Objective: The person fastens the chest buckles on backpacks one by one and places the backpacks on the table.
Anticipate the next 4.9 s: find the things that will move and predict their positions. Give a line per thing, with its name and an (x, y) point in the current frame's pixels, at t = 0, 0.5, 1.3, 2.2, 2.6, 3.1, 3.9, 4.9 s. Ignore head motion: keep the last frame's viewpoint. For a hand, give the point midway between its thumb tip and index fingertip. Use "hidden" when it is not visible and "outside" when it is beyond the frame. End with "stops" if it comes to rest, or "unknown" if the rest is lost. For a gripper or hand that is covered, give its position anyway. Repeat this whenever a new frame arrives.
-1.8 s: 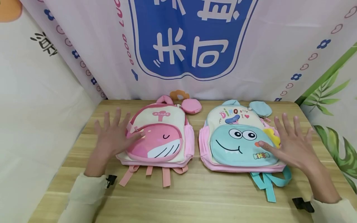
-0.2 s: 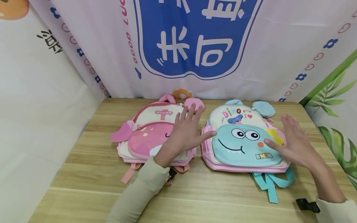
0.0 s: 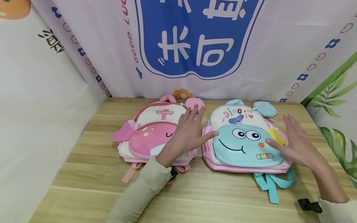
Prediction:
pink and teal dinosaur backpack: (245, 139) (245, 139) (245, 139) (245, 139) (246, 139) (246, 139) (243, 134) (242, 132)
left hand: (206, 119) (214, 123) (216, 127) (213, 132) (213, 134) (213, 133) (208, 118) (212, 116)
right hand: (271, 127) (271, 126) (273, 131) (272, 135) (270, 139) unknown

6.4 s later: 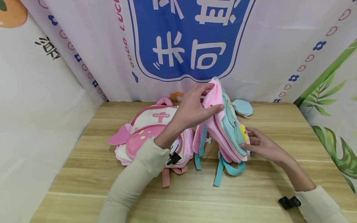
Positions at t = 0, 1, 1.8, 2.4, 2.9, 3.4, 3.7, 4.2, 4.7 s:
pink and teal dinosaur backpack: (225, 124) (227, 124) (234, 123) (240, 122) (251, 121) (255, 121) (258, 120) (266, 120) (273, 121)
left hand: (213, 96) (221, 96) (230, 97) (241, 98) (252, 101) (263, 107) (259, 110) (235, 110) (231, 120)
right hand: (238, 135) (238, 137) (239, 139) (259, 115) (272, 96) (271, 95) (276, 95) (290, 96) (303, 99)

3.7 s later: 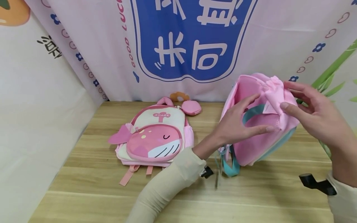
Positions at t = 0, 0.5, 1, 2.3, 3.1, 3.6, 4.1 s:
pink and teal dinosaur backpack: (258, 120) (266, 120) (273, 121) (269, 128) (258, 134) (249, 136) (244, 139)
left hand: (260, 110) (236, 110) (232, 120) (232, 135) (222, 136) (218, 137) (216, 138)
right hand: (277, 96) (291, 97) (303, 99) (307, 113) (294, 126) (282, 130) (272, 140)

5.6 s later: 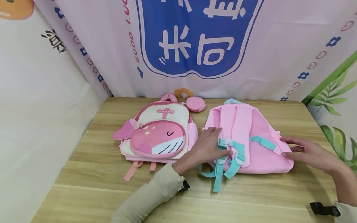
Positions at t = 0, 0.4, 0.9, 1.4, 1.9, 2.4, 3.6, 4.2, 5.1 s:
left hand: (221, 139) (220, 136) (220, 131) (220, 137) (219, 143) (219, 144) (221, 143) (227, 139) (239, 141)
right hand: (274, 146) (267, 138) (241, 135) (231, 141) (227, 142) (226, 143) (250, 147) (264, 143) (256, 144)

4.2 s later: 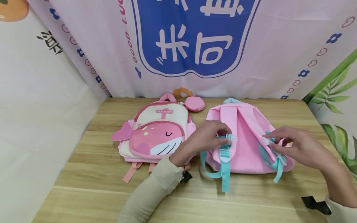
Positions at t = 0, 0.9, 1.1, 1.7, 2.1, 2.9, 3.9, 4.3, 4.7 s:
left hand: (226, 139) (238, 141) (239, 142) (240, 142) (240, 142) (242, 141) (243, 147) (239, 149) (239, 148)
right hand: (263, 143) (256, 144) (254, 144) (253, 144) (253, 142) (252, 142) (251, 147) (247, 150) (247, 150)

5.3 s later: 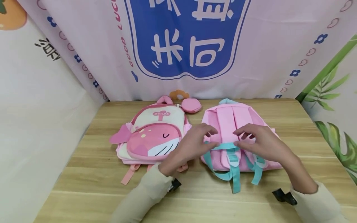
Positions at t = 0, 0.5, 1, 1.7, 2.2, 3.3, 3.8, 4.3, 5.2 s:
pink whale backpack: (157, 136) (157, 136) (157, 136) (157, 136) (157, 136) (146, 133) (139, 127) (135, 124) (132, 120)
left hand: (214, 138) (173, 134) (146, 127) (129, 121) (124, 128) (113, 126) (109, 113) (108, 106) (111, 100)
right hand: (231, 140) (205, 136) (180, 135) (176, 135) (177, 136) (167, 140) (163, 139) (159, 139) (154, 140)

